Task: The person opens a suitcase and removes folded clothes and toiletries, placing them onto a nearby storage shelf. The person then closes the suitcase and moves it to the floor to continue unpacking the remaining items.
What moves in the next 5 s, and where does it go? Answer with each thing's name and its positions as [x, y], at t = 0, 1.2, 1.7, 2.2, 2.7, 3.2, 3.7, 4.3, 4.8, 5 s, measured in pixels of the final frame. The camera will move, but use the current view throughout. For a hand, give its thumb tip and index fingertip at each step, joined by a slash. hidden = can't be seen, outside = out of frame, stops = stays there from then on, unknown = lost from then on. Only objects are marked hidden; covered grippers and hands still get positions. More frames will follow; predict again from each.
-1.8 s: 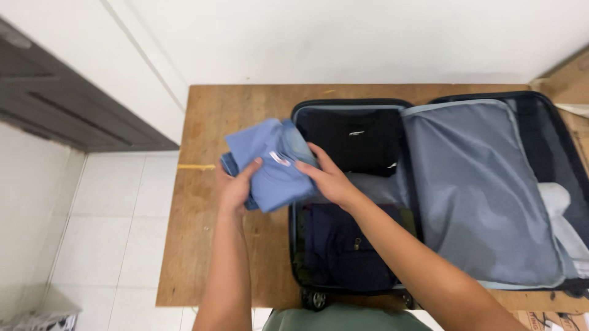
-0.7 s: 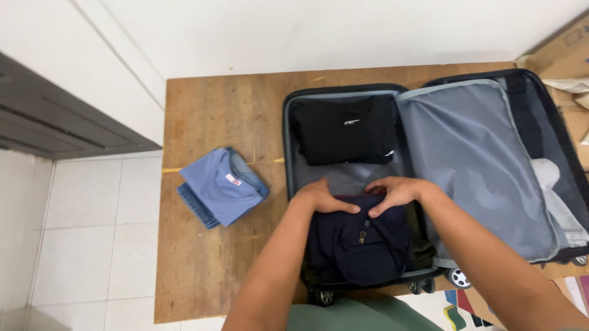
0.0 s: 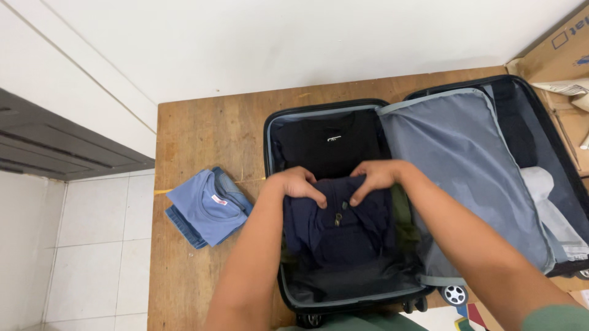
folded light blue t-shirt: [208, 206] [208, 206] [208, 206] [208, 206] [208, 206] [208, 206] [139, 175] [182, 157] [131, 166] [102, 195]
folded blue denim shorts: [186, 227] [186, 227] [186, 227] [186, 227] [186, 227] [186, 227] [108, 186] [170, 171] [137, 176] [110, 183]
folded navy garment: [337, 221] [331, 204] [319, 137] [318, 109] stops
folded olive green t-shirt: [401, 216] [354, 254] [354, 254] [341, 198] [337, 182] [332, 200] [289, 178] stops
left hand: [320, 206]/[312, 190] [297, 198]/[272, 187] [304, 148]/[271, 133] [326, 211]/[289, 165] [303, 213]/[315, 174] [315, 216]/[300, 180] [165, 169]/[157, 177] [214, 162]/[216, 166] [181, 165]/[189, 158] [170, 173]/[184, 161]
right hand: [355, 206]/[354, 198] [356, 175]/[361, 156] [339, 139]/[365, 117] [346, 195]/[389, 152] [360, 207]/[339, 179] [317, 220]/[318, 183] [197, 175]/[208, 149] [222, 168]/[248, 159] [199, 173]/[214, 154] [202, 175]/[215, 159]

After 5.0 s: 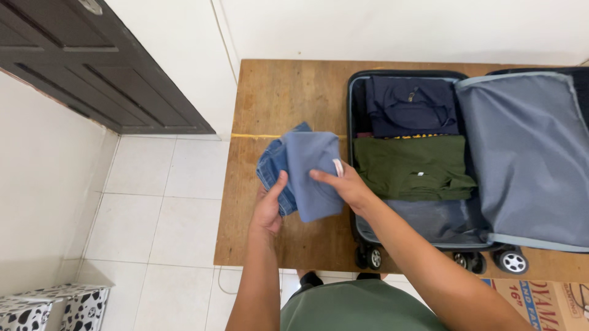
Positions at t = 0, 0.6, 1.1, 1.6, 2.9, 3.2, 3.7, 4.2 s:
folded light blue t-shirt: [313, 175] [442, 215] [509, 206] [454, 223] [412, 218] [398, 242] [364, 256] [367, 246]
folded blue denim shorts: [278, 172] [383, 225] [378, 235] [385, 246] [373, 240] [385, 228] stops
left hand: [285, 173]/[289, 165] [376, 216]/[369, 202] [361, 233]/[342, 222] [383, 237]/[354, 211] [378, 271]/[368, 235] [395, 264]/[358, 215] [350, 263]/[343, 230] [382, 250]/[373, 219]
right hand: [314, 177]/[317, 165] [437, 208]/[432, 197] [502, 201]/[494, 189] [456, 217]/[454, 204] [419, 227]/[417, 206] [409, 256]/[394, 228] [406, 258]/[403, 245] [401, 260]/[407, 245]

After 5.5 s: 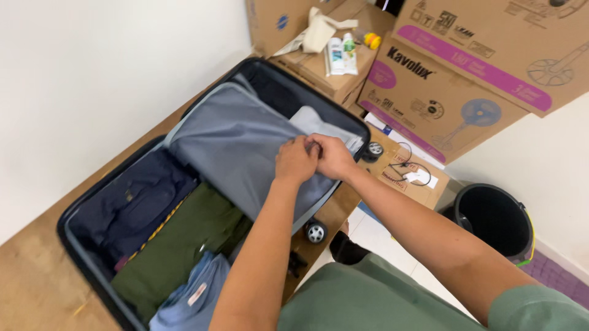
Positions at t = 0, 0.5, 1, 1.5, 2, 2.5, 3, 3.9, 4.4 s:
white Zinc shampoo bottle: [336, 56] [336, 56] [336, 56] [325, 34] [331, 9] outside [121, 163] [191, 209] [212, 209]
left hand: [316, 149]/[307, 145] [328, 142]/[318, 140] [320, 120]/[308, 114] [327, 126]/[314, 112] [337, 99]/[317, 87] [304, 93]/[291, 76] [215, 187]/[206, 177] [237, 215]/[231, 198] [243, 215]/[235, 205]
right hand: [309, 157]/[306, 149] [324, 149]/[320, 143] [316, 109]/[328, 109] [311, 112]/[330, 114] [330, 92]/[348, 91] [296, 108]/[304, 95] [219, 181]/[223, 166] [243, 195]/[231, 187] [251, 189]/[246, 190]

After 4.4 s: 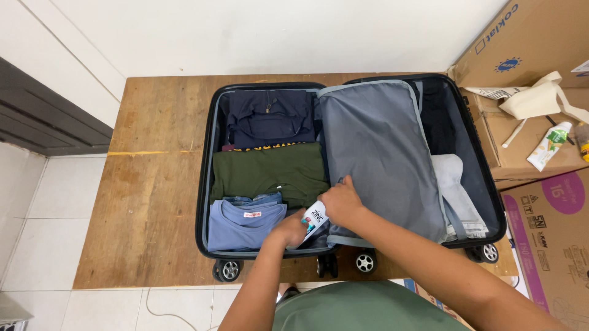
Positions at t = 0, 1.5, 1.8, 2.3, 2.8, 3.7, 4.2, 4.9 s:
white Zinc shampoo bottle: [311, 221] hidden [387, 296] stops
cream toothbrush: [514, 132] [514, 132] [514, 132] [514, 132] [494, 210] outside [445, 248] [358, 241]
left hand: [306, 224]/[302, 208] [354, 173]/[350, 170] [418, 180]/[416, 176] [462, 220]/[465, 213] [446, 227]/[443, 211] [508, 198]/[501, 189] [398, 246]/[397, 238] [327, 245]/[328, 247]
right hand: [331, 211]/[326, 207] [355, 183]/[353, 172] [419, 189]/[419, 179] [472, 223]/[470, 217] [439, 214]/[445, 222] [501, 206]/[502, 209] [396, 262]/[396, 253] [371, 259]/[373, 245]

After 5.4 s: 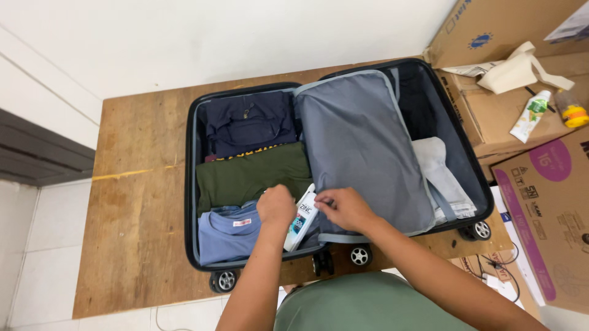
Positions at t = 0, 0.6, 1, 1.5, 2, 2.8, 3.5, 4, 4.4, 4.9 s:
cream toothbrush: [304, 196] [280, 265] [280, 265] [280, 265] [280, 265] [280, 265] hidden hidden hidden hidden
green and white toothpaste tube: [531, 116] [531, 116] [531, 116] [523, 180] [497, 180] [468, 214] [369, 234] [371, 238] [346, 247] hidden
grey suitcase divider flap: [361, 152] [361, 152] [361, 152] [361, 152] [361, 152] [361, 152] [361, 152] [419, 194] [398, 199] [342, 204]
left hand: [291, 199]/[285, 200] [435, 194]/[429, 194] [450, 217]/[448, 210] [454, 218]/[448, 190] [453, 208]/[439, 194] [413, 205]/[406, 193] [349, 228]/[343, 220] [362, 222]/[354, 216] [343, 155]/[343, 166] [267, 154]/[264, 157]
right hand: [317, 206]/[317, 200] [432, 197]/[433, 192] [455, 221]/[456, 209] [446, 194]/[464, 197] [438, 199]/[433, 197] [407, 231]/[408, 221] [387, 232]/[395, 223] [445, 209]/[466, 203] [368, 210]/[381, 177] [272, 232]/[264, 203]

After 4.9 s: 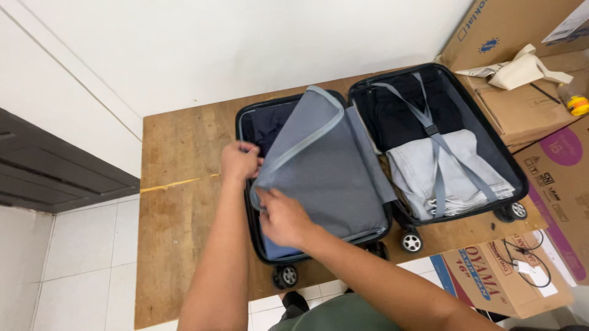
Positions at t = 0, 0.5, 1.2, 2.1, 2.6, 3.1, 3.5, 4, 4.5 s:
grey suitcase divider flap: [322, 175] [330, 175] [307, 151] [299, 143] stops
left hand: [259, 147]/[257, 151] [297, 185]/[281, 167] [271, 164]/[254, 156] [359, 214]/[355, 210] [313, 201]/[301, 190] [275, 203]/[270, 186] [268, 195]/[264, 187] [260, 187]/[259, 183] [255, 160]/[255, 157]
right hand: [266, 215]/[257, 188] [277, 247]/[277, 232] [290, 129]/[286, 105] [374, 204]/[373, 204] [381, 200]/[380, 199] [323, 210]/[335, 212] [277, 219]/[291, 220] [266, 191]/[277, 196] [263, 162]/[270, 172]

